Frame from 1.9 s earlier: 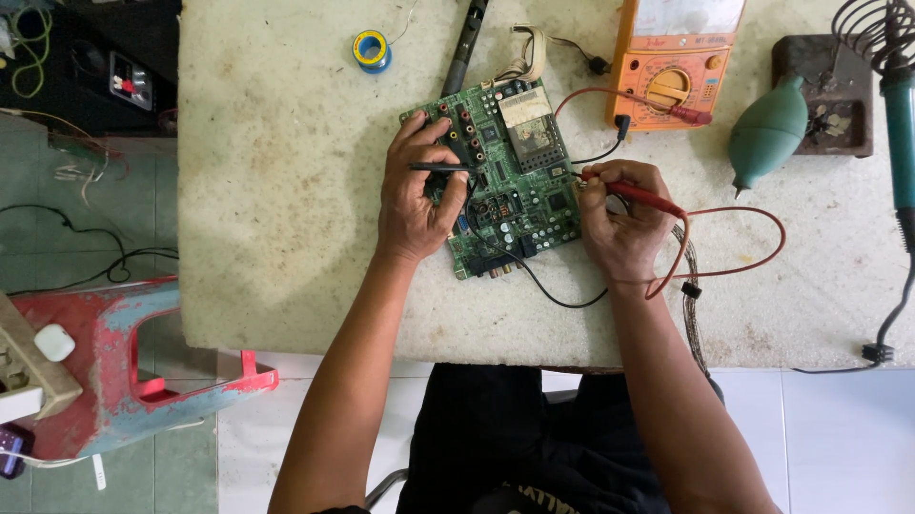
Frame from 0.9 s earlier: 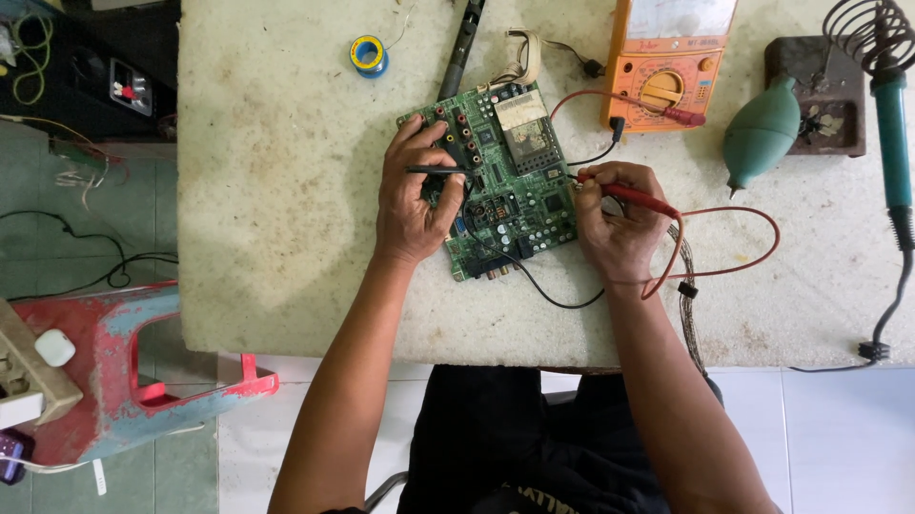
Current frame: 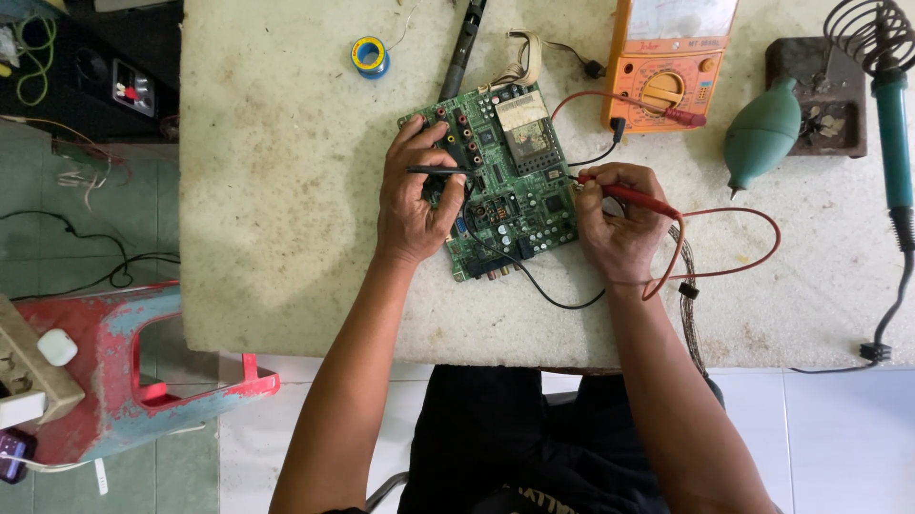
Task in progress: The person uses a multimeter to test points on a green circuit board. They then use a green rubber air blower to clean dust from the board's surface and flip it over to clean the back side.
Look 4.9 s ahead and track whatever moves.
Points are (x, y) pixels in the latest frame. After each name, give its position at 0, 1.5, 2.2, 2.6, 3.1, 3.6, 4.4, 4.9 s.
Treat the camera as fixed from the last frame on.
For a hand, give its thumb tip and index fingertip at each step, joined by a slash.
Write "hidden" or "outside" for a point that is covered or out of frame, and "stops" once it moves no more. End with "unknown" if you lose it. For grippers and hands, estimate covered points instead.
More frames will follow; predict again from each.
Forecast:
red multimeter probe: (629, 194) (632, 196) (631, 196) (663, 193) (513, 95) (472, 42) (653, 232) (630, 245)
black pen-shaped tool: (463, 47) (463, 47) (463, 47) (463, 47) (463, 47) (458, 32) (479, 36) (479, 36)
right hand: (590, 178)/(601, 179) (589, 180)/(602, 183) (589, 181)/(600, 183) (624, 166)/(637, 166) (510, 83)/(496, 55) (463, 48)/(462, 28) (632, 208)/(630, 205) (591, 219)/(605, 214)

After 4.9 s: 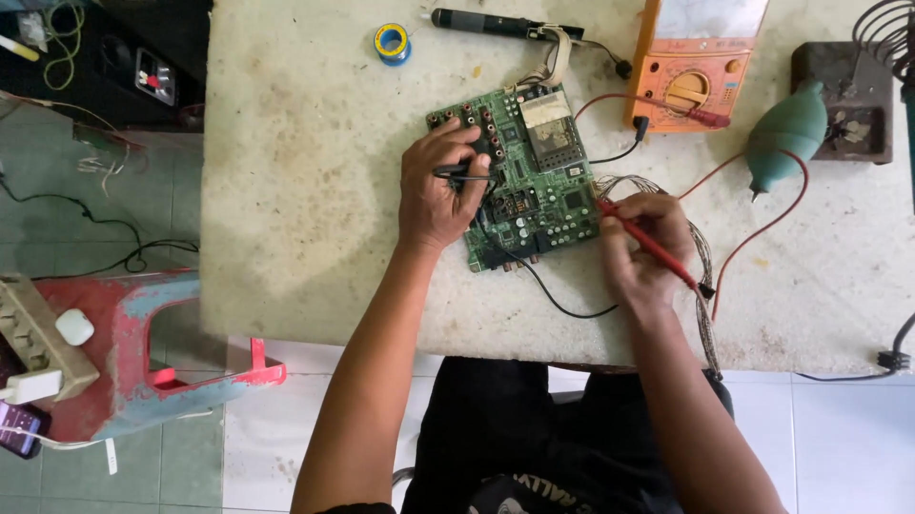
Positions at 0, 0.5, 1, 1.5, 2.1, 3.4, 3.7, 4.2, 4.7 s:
red multimeter probe: (648, 244) (608, 242) (607, 235) stops
right hand: (610, 217)/(624, 213) (578, 218)/(589, 213) (582, 214)/(583, 203) (576, 214)/(576, 203) (577, 214)/(578, 199) (578, 211)/(582, 196) stops

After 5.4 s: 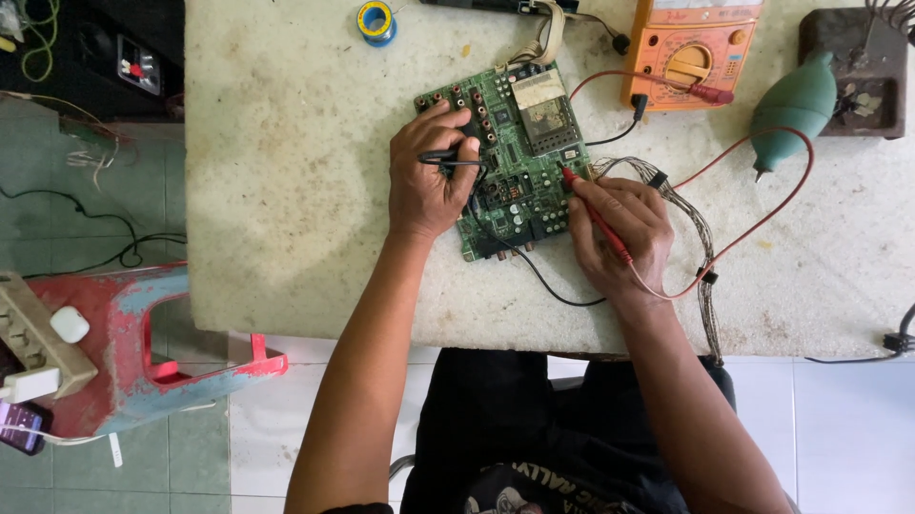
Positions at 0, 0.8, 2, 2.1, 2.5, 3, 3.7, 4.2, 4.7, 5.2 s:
red multimeter probe: (598, 218) (597, 217) (597, 220) (596, 218) (597, 217) (615, 231) stops
right hand: (572, 199)/(575, 183) (571, 198)/(574, 180) (570, 200)/(573, 184) (570, 201)/(573, 182) (574, 200)/(572, 184) (592, 211)/(593, 202) stops

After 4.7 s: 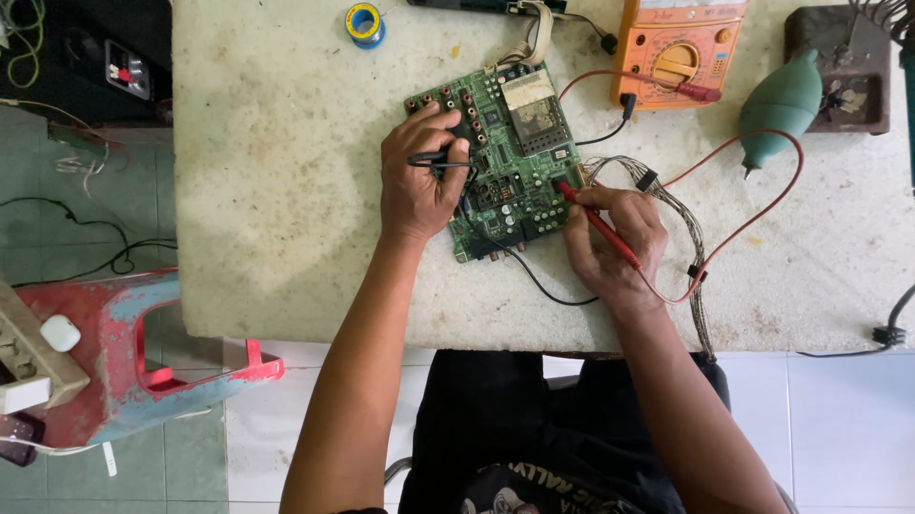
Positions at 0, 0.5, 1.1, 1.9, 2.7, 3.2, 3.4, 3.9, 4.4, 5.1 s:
red multimeter probe: (600, 226) (603, 229) (602, 228) (601, 226) (602, 227) (604, 227) (603, 227) (603, 226) (603, 225) (712, 256)
right hand: (580, 204)/(578, 201) (577, 207)/(577, 204) (580, 207)/(580, 202) (580, 205)/(580, 202) (581, 204)/(582, 203) (583, 204)/(583, 201) (582, 206)/(583, 202) (581, 204)/(582, 200) (584, 204)/(582, 200) (676, 225)/(702, 224)

